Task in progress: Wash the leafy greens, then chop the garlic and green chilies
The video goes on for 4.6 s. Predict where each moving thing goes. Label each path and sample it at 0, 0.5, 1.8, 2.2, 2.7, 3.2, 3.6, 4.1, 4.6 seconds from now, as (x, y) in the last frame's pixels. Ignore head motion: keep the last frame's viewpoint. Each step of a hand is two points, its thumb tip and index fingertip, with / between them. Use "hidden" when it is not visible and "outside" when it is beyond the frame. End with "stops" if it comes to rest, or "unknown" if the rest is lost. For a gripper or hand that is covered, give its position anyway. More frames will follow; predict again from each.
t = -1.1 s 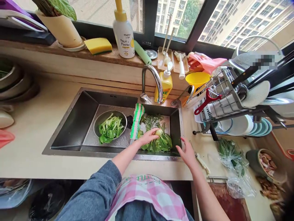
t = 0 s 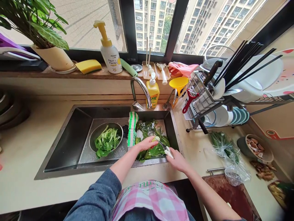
white-handled kitchen shears: (167, 151) (168, 154) (190, 149) stops
left hand: (160, 143)/(157, 144) (163, 145)/(159, 145) (156, 132)/(157, 130) (152, 130)/(153, 129) (150, 128)/(151, 130) (148, 128)/(150, 131) (151, 131)/(149, 132) (151, 129)/(150, 128) (145, 125)/(147, 129)
right hand: (169, 156)/(167, 152) (169, 159)/(170, 163) (163, 142)/(165, 141) (163, 136)/(165, 135) (152, 131)/(152, 132) (152, 131)/(152, 132) (150, 131)/(151, 132) (151, 129)/(150, 130) (155, 125)/(154, 127)

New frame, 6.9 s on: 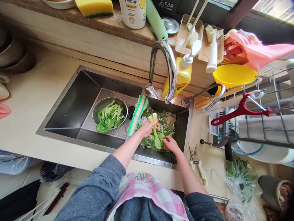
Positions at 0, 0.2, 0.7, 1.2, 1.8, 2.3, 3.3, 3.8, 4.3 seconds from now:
white-handled kitchen shears: (196, 163) (196, 163) (196, 163) (196, 163) (188, 158) (163, 156) (191, 163) (191, 163) hidden
large bok choy head: (156, 131) (140, 125) (122, 124) (107, 123) stops
small bok choy head: hidden hidden hidden (158, 135) (153, 141) (151, 148) (153, 146) (156, 137) (151, 132)
left hand: (158, 121)/(158, 122) (143, 113)/(143, 114) unknown
right hand: (163, 139)/(163, 138) (163, 144)/(164, 142) (168, 128)/(170, 125) (163, 136)/(165, 128) (186, 166)/(192, 161) (164, 164)/(163, 168) (157, 138)/(159, 140) (158, 127)/(156, 129) unknown

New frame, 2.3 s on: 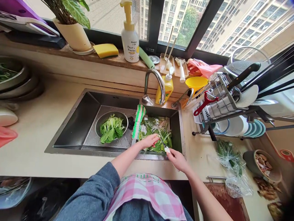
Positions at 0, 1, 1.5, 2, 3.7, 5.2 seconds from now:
white-handled kitchen shears: (166, 149) (190, 153) (190, 153) hidden hidden (191, 155)
small bok choy head: (155, 142) (156, 142) (156, 138) (151, 135) hidden hidden
left hand: (161, 138)/(159, 141) (160, 135)/(160, 134) unknown
right hand: (168, 152)/(167, 157) (158, 134)/(160, 136) (156, 130)/(155, 132) unknown

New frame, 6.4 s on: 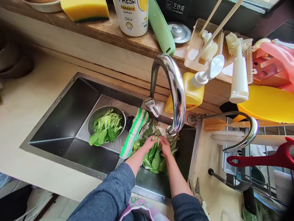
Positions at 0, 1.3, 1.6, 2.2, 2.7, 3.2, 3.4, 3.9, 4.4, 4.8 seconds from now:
white-handled kitchen shears: (197, 193) (197, 193) (197, 193) (197, 193) (197, 193) (197, 193) (197, 193) (197, 193) (195, 193) (164, 199)
leafy bok choy head: (156, 152) (156, 152) (156, 153) (148, 154) (104, 131) (105, 135) stops
small bok choy sprig: hidden hidden hidden hidden hidden (153, 164) (154, 168) (151, 180) (146, 175) (150, 171)
left hand: (158, 140)/(158, 138) (155, 135)/(159, 136) (160, 141)/(158, 138) (151, 143)/(151, 141) (109, 122)/(101, 115) (156, 155)/(156, 150) (156, 161)/(154, 159) (156, 179)/(150, 173) (156, 174)/(153, 168) (156, 172)/(154, 170)
right hand: (160, 140)/(159, 137) (159, 138)/(159, 135) (161, 137)/(157, 135) (155, 126)/(157, 124) (154, 131)/(157, 133) (153, 161)/(154, 158) (161, 166)/(159, 165) (169, 163)/(166, 160) (190, 213)/(209, 211) outside

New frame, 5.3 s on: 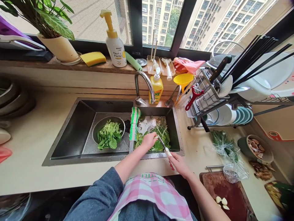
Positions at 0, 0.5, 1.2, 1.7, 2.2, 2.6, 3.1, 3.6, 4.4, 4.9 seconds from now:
white-handled kitchen shears: (166, 150) (181, 148) (189, 145) stops
small bok choy sprig: (154, 139) (150, 137) (156, 136) (153, 134) (153, 132) (142, 122) (112, 128) hidden hidden hidden
left hand: (157, 139)/(157, 139) (156, 132)/(155, 133) (157, 129)/(157, 133) (152, 127)/(152, 128) unknown
right hand: (168, 156)/(166, 158) (180, 154)/(184, 149) (153, 132)/(154, 131) (152, 125)/(151, 127) (155, 127)/(153, 124) (163, 128)/(163, 125) (153, 141)/(150, 137) (156, 125)/(155, 127) (150, 127)/(150, 126) (159, 129)/(156, 126)

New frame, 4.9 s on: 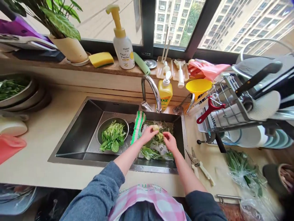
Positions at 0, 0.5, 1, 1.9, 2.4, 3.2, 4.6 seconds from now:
white-handled kitchen shears: (197, 164) (197, 164) (194, 161) (167, 157) (172, 156) (196, 165) (196, 165)
slender bok choy head: (158, 134) (161, 136) (154, 138) (153, 149) (154, 146) (158, 148) (158, 145)
left hand: (158, 131)/(158, 129) (159, 131)/(159, 128) (156, 136)/(157, 132) (160, 149)/(157, 150) (160, 147)/(161, 145) (162, 140)/(164, 138) (161, 138)/(160, 138)
right hand: (163, 139)/(161, 135) (166, 153)/(165, 150) (190, 166)/(201, 161) (167, 164)/(166, 160) (172, 162)/(170, 164) (162, 148)/(164, 149) (159, 136)/(159, 138)

